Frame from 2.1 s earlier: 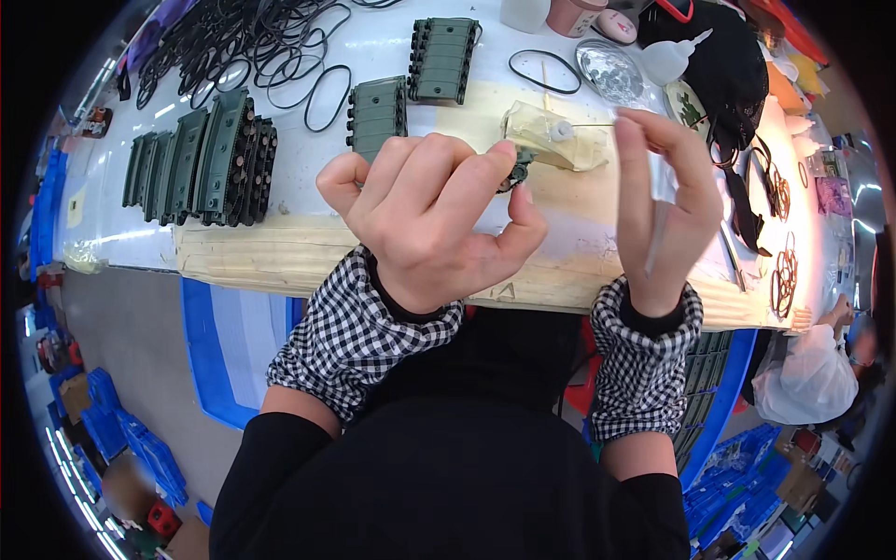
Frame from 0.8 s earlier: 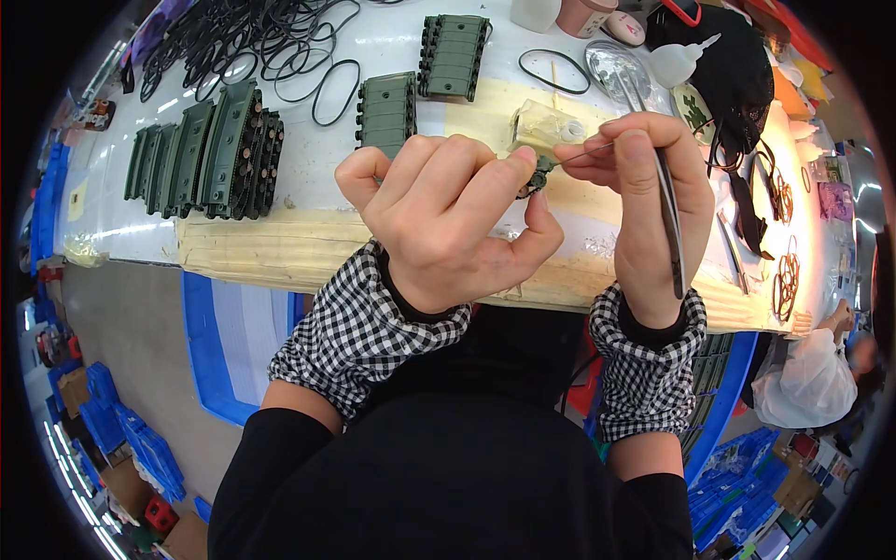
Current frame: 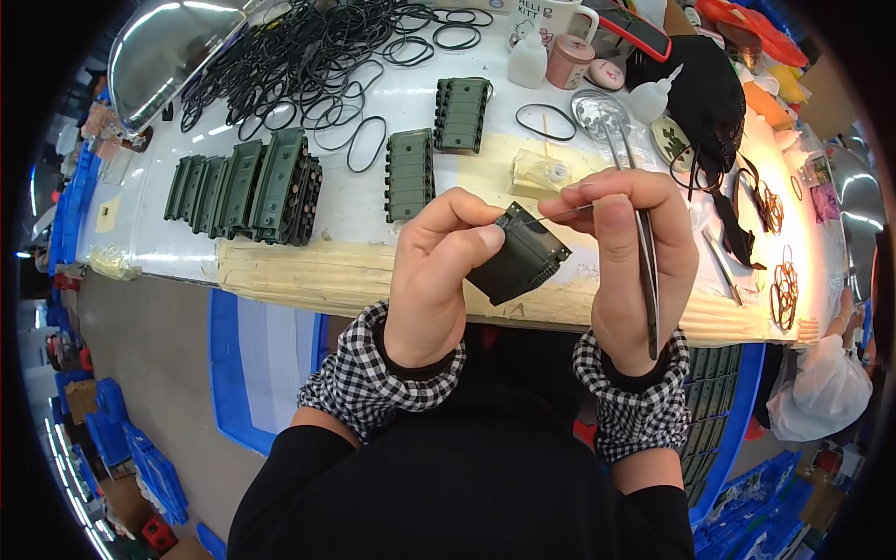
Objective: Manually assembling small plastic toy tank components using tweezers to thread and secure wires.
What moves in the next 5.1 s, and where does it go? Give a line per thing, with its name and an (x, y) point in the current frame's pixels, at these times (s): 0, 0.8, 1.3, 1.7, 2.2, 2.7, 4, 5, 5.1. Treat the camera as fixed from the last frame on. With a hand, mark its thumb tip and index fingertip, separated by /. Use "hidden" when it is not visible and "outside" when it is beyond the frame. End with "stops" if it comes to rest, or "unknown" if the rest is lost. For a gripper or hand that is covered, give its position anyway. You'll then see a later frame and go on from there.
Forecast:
green toy tank chassis: (518, 255) (525, 267) (514, 256) (513, 264) (522, 264) (505, 260) (510, 275) (484, 256) (493, 261)
metal tweezers: (643, 238) (659, 236) (597, 200) (600, 277) (604, 276) (588, 273) (617, 306) (634, 329) (654, 374)
thin glue applicator needle: (571, 210) (576, 200) (567, 163) stops
left hand: (491, 235)/(504, 226) (496, 246)/(510, 235) (494, 248)/(497, 237) (498, 256)/(500, 240) (507, 259)/(507, 240) (507, 277)/(501, 253) (469, 279)/(494, 258) (497, 272)/(490, 254) (500, 276)/(497, 257)
right hand: (599, 199)/(586, 193) (623, 185)/(611, 179) (572, 168)/(579, 154) (541, 259)/(553, 244) (545, 258)/(557, 245) (549, 256)/(548, 237) (566, 299)/(572, 278) (630, 323)/(596, 268) (623, 318)/(598, 267)

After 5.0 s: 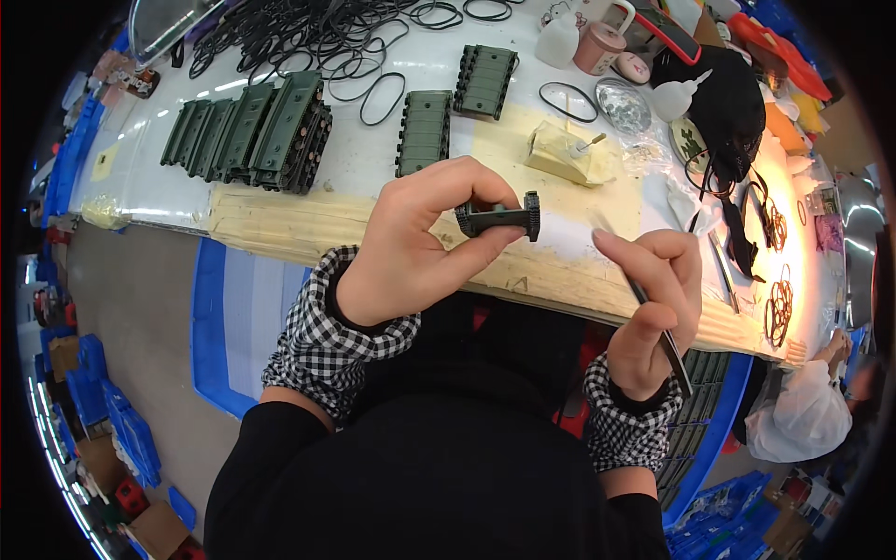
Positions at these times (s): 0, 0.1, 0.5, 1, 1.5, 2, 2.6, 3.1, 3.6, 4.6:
green toy tank chassis: (500, 218) (509, 226) (523, 259) (526, 273) (561, 228) (557, 239) (487, 266) (446, 196) (410, 211) (400, 214)
metal tweezers: (650, 311) (667, 359) (620, 331) (645, 300) (634, 318) (593, 322) (506, 407) (578, 322) (589, 270) (589, 271)
left hand: (510, 238)/(507, 216) (513, 242)/(514, 221) (521, 273)/(524, 252) (538, 288)/(546, 254) (548, 246)/(548, 183) (523, 240)/(527, 193) (454, 240)/(499, 234) (430, 199)/(439, 159) (383, 204)/(417, 171) (361, 208)/(401, 172)
right hand: (651, 301)/(614, 246) (645, 295)/(616, 244) (558, 257)/(579, 237) (581, 249)/(573, 231) (561, 252)/(591, 229) (548, 238)/(565, 221) (502, 338)/(468, 320) (528, 271)/(540, 266) (596, 219)/(557, 230) (593, 221)/(542, 202)

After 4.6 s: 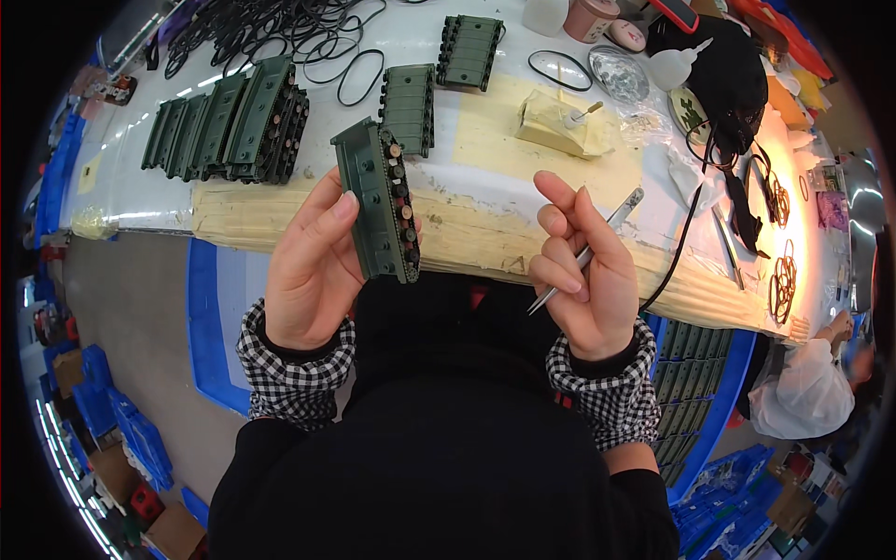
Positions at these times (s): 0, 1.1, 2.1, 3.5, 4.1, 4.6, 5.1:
green toy tank chassis: (378, 200) (425, 223) (165, 135) stops
green toy tank chassis: (260, 116) (260, 116) (260, 116) (309, 90) (474, 239) (453, 267) (425, 274)
metal tweezers: (588, 249) (605, 265) (636, 308) (812, 325) (808, 299) (802, 278) (789, 265)
left hand: (337, 196)/(380, 154) (388, 209)/(425, 178) (181, 136)/(157, 123) (302, 95)/(323, 44) (536, 273)/(564, 203) (493, 295)/(531, 241) (456, 290)/(505, 236)
right hand: (590, 195)/(534, 177) (622, 209)/(630, 253) (618, 276)/(579, 314) (805, 305)/(800, 311) (768, 262)/(772, 258) (787, 273)/(788, 281) (804, 262)/(806, 258)

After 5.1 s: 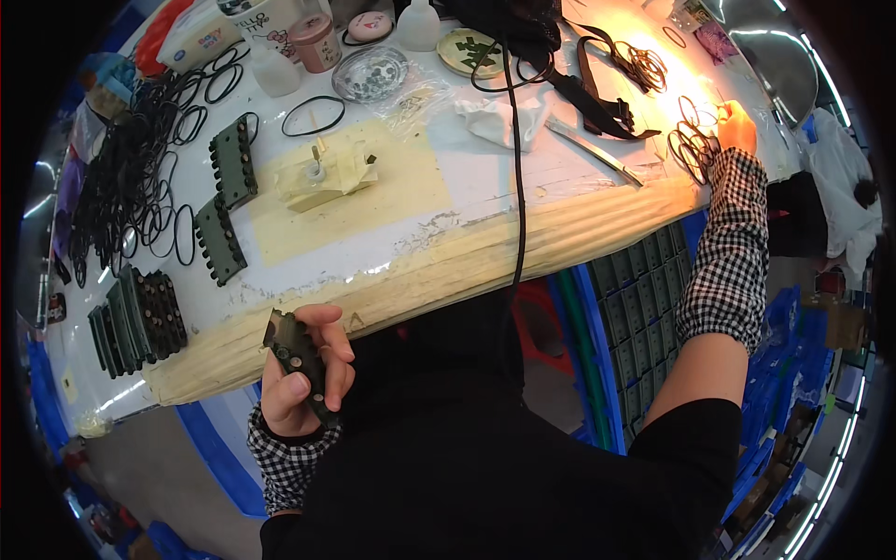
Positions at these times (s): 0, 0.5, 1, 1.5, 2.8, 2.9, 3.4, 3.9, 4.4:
green toy tank chassis: (300, 364) (304, 357) (352, 328) (360, 335) (301, 362) (298, 360) (286, 354) (312, 335) (375, 312)
metal tweezers: (694, 127) (645, 126) (554, 133) (474, 296) (483, 234) (482, 237) (463, 232) (518, 260) (468, 261)
black rubber track loop: hidden hidden (553, 193) (426, 276) (397, 301) (396, 298) (380, 297) (419, 281) (378, 311)
left hand: (294, 382)/(334, 304) (297, 374)/(340, 300) (346, 362)/(402, 263) (344, 374)/(407, 283) (256, 392)/(366, 303) (255, 389)/(360, 292) (240, 373)/(342, 274) (255, 322)/(333, 272) (348, 311)/(368, 271)
right hand: (719, 112)/(719, 107) (732, 107)/(734, 102) (577, 148)/(567, 127) (441, 236)/(415, 210) (404, 257)/(398, 254) (405, 260)/(396, 260) (407, 258)/(386, 287) (436, 253)/(417, 241) (386, 276)/(384, 270)

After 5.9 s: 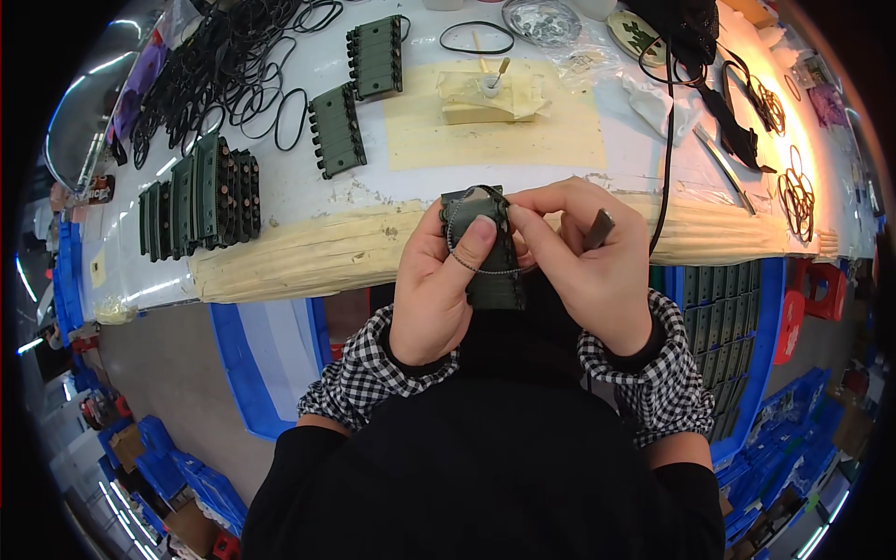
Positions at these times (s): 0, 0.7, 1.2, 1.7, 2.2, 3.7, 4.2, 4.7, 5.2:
green toy tank chassis: (484, 248) (478, 256) (478, 252) (474, 253) (478, 254) (475, 250) (477, 241) (467, 230) (439, 228)
metal tweezers: (598, 231) (585, 248) (588, 250) (538, 284) (583, 258) (587, 269) (608, 251) (540, 299) (470, 345)
black rubber track loop: (484, 231) (479, 239) (476, 233) (473, 234) (486, 236) (485, 237) (507, 238) (502, 221) (459, 229)
left hand: (481, 221)/(495, 202) (477, 224)/(489, 202) (468, 222)/(488, 204) (469, 217)/(495, 200) (473, 221)/(493, 202) (467, 225)/(486, 201) (490, 233)/(492, 190) (490, 235)/(478, 189) (420, 207)/(469, 182)
right hand: (523, 225)/(519, 207) (514, 239)/(507, 215) (519, 232)/(508, 209) (512, 227)/(503, 207) (515, 238)/(506, 212) (516, 242)/(507, 199) (533, 224)/(516, 201) (503, 257)/(516, 280) (454, 283)/(477, 288)

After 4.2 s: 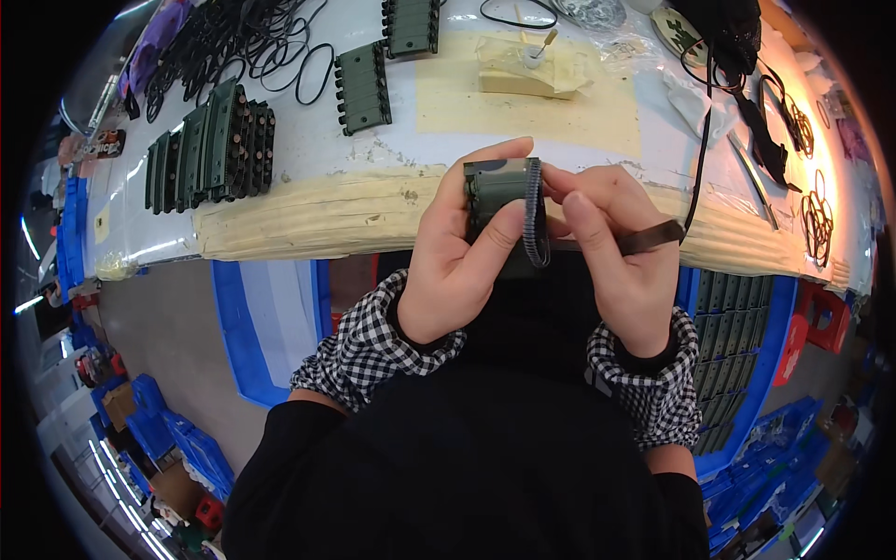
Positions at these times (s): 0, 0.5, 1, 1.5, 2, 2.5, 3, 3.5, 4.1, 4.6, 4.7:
green toy tank chassis: (504, 213) (496, 199) (467, 193) (466, 195) (459, 199) (446, 201) (464, 200) (467, 200) (467, 197) stops
metal tweezers: (641, 239) (567, 280) (487, 322) (464, 324) (457, 332) (517, 345) (556, 367) (560, 349) (599, 345) (576, 355) (565, 357)
black rubber track loop: (536, 213) (536, 193) (489, 196) (479, 202) (469, 206) (462, 211) (479, 204) (487, 203) (484, 198) (482, 195) (482, 188)
left hand: (520, 206)/(525, 162) (521, 206)/(512, 158) (450, 167)/(503, 149) (453, 174)/(490, 180) (445, 178)/(484, 185) (400, 153)/(443, 160) (422, 138)/(462, 146) (429, 138)/(467, 140) (422, 138)/(464, 132) (421, 140)/(462, 130) (415, 143)/(458, 135)
right hand: (566, 202)/(550, 176) (535, 231)/(544, 257) (476, 253)/(501, 261) (468, 259)/(486, 269) (455, 265)/(481, 275) (479, 292)/(496, 269) (526, 287)/(521, 262) (535, 286)/(539, 269) (524, 279)/(531, 269) (525, 270)/(531, 244) (525, 262)/(529, 245)

